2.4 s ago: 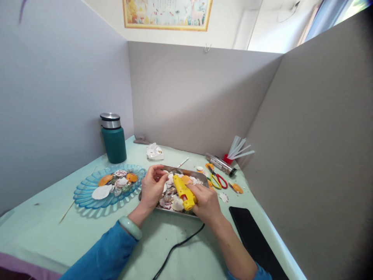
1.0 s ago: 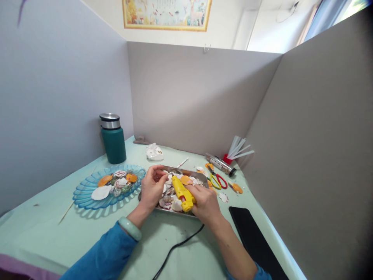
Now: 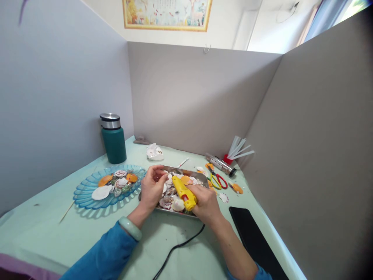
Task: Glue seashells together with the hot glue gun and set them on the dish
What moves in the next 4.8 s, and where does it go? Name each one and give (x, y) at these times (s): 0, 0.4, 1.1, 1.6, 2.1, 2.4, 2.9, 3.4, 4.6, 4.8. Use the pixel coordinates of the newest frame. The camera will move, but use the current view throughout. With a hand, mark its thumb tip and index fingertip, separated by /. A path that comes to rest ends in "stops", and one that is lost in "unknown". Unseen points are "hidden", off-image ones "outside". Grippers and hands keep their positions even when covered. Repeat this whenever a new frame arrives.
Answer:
yellow hot glue gun: (185, 194) (185, 193) (197, 182) (202, 179) (200, 181) (195, 179) (212, 178) (204, 180) (195, 184) (195, 184)
right hand: (192, 198)/(184, 190) (192, 198)/(184, 190) (193, 192)/(189, 188) (194, 190)/(192, 188) (204, 187)/(201, 186) (203, 185)/(200, 182) (204, 188)/(203, 187) (197, 190)/(195, 189) (188, 195)/(188, 193) (189, 195)/(188, 193)

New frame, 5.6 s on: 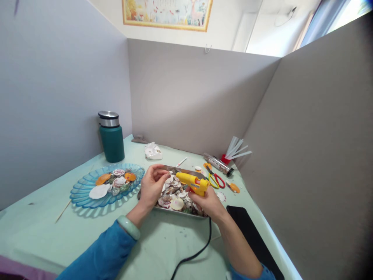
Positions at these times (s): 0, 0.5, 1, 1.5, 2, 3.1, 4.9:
yellow hot glue gun: (195, 184) (194, 184) (195, 184) (195, 183) (194, 184) (197, 182) (206, 174)
right hand: (188, 194)/(187, 191) (189, 195)/(187, 192) (189, 195)/(187, 192) (189, 195)/(188, 192) (189, 196)/(187, 193) (190, 194)/(189, 190) (201, 179)/(205, 184)

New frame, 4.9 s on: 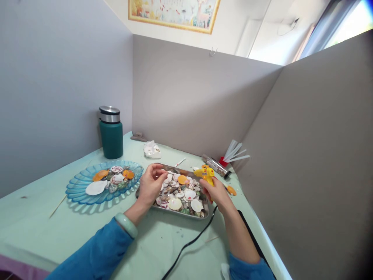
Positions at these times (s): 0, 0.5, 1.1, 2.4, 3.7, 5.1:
yellow hot glue gun: (206, 175) (197, 180) stops
right hand: (200, 179)/(204, 185) (191, 186)/(193, 194) (188, 188)/(188, 190) (188, 188)/(188, 191) stops

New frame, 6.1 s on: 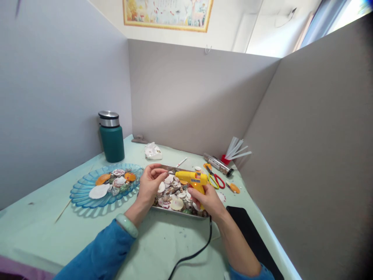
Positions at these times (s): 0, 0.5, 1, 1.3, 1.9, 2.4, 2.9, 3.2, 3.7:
yellow hot glue gun: (195, 180) (194, 180) (196, 180) (195, 180) (197, 180) (189, 193) (187, 194) (186, 196) (184, 198)
small pinkish seashell: hidden hidden hidden hidden hidden hidden (167, 194) (168, 189) (186, 177)
right hand: (188, 188)/(189, 190) (187, 188)/(190, 192) (189, 188)/(192, 192) (188, 188)/(192, 193) (191, 186)/(195, 193) (195, 202)/(192, 186) (170, 198)/(169, 199) (171, 192)/(172, 195) (189, 174)/(187, 173)

